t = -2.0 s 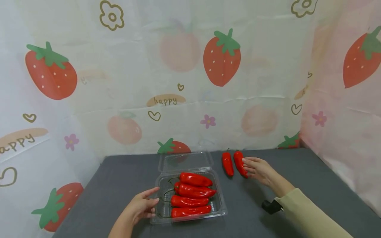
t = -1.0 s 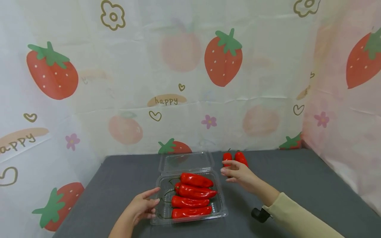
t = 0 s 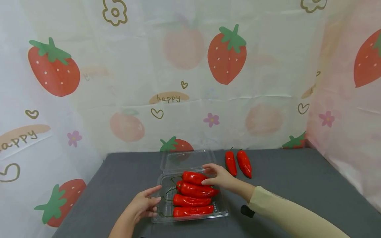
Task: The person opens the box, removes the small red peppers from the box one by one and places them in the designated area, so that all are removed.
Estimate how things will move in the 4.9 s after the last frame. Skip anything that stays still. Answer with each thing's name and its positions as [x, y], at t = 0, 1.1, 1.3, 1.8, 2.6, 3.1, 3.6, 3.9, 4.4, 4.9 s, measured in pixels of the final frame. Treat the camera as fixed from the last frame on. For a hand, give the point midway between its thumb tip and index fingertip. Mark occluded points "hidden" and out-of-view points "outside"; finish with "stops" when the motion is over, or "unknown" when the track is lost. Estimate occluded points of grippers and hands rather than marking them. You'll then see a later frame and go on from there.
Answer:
red pepper: [198, 178] [196, 179] [196, 179] [196, 179] [201, 176] [204, 174] [210, 172] [216, 169] [227, 167] [235, 165]
right hand: [199, 171] [193, 178] [193, 177] [194, 175] [199, 170] [201, 169] [207, 166] [213, 164] [224, 161] [231, 160]

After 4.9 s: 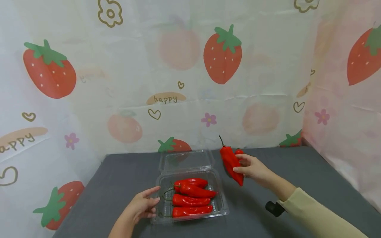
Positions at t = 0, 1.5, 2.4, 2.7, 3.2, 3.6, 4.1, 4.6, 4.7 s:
red pepper: [232, 164] [249, 157] [257, 156] [259, 155] [262, 155] [262, 156] [261, 158] [260, 160] [259, 160]
right hand: [228, 159] [243, 153] [252, 152] [254, 152] [258, 153] [257, 154] [257, 156] [256, 158] [255, 159]

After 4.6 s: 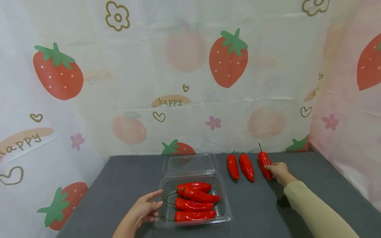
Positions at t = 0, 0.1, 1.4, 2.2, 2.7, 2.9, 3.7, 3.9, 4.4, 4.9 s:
red pepper: [198, 195] [198, 195] [198, 195] [198, 195] [198, 195] [198, 195] [198, 195] [196, 194] [196, 193] [212, 180]
right hand: [261, 163] [260, 163] [263, 163] [256, 163] [233, 168] [221, 170] [194, 185] [193, 189] [192, 187] [207, 168]

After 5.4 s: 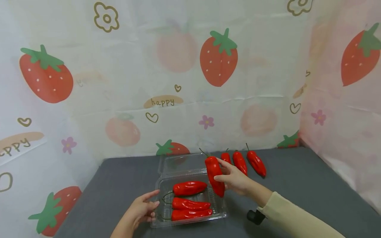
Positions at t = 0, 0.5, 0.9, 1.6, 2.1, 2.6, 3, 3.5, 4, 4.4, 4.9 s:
red pepper: [215, 175] [225, 173] [232, 172] [243, 170] [252, 169] [260, 167] [266, 165] [268, 163] [271, 162] stops
right hand: [211, 163] [221, 161] [228, 160] [238, 158] [245, 157] [253, 155] [258, 155] [261, 153] [264, 153] stops

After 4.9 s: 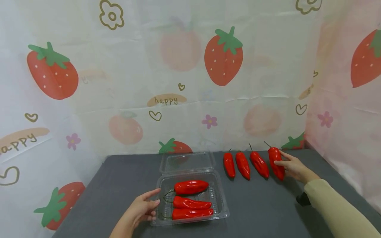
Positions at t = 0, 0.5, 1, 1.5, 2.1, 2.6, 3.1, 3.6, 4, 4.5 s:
right hand: [269, 153] [268, 154] [266, 156] [267, 156] [272, 157] [273, 154] [270, 152] [258, 154] [245, 157] [223, 168]

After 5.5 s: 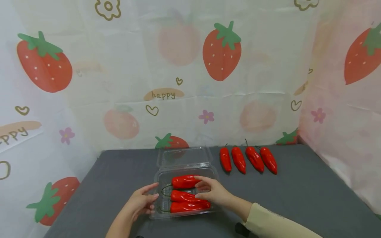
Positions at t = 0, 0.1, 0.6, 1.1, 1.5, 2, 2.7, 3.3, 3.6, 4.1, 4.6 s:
red pepper: [187, 197] [187, 197] [187, 197] [187, 196] [186, 190] [192, 174] [211, 175] [224, 169] [230, 167] [242, 169] [250, 169]
right hand: [191, 181] [189, 185] [187, 192] [187, 192] [189, 184] [195, 170] [207, 172] [217, 167] [222, 167] [235, 167] [246, 163]

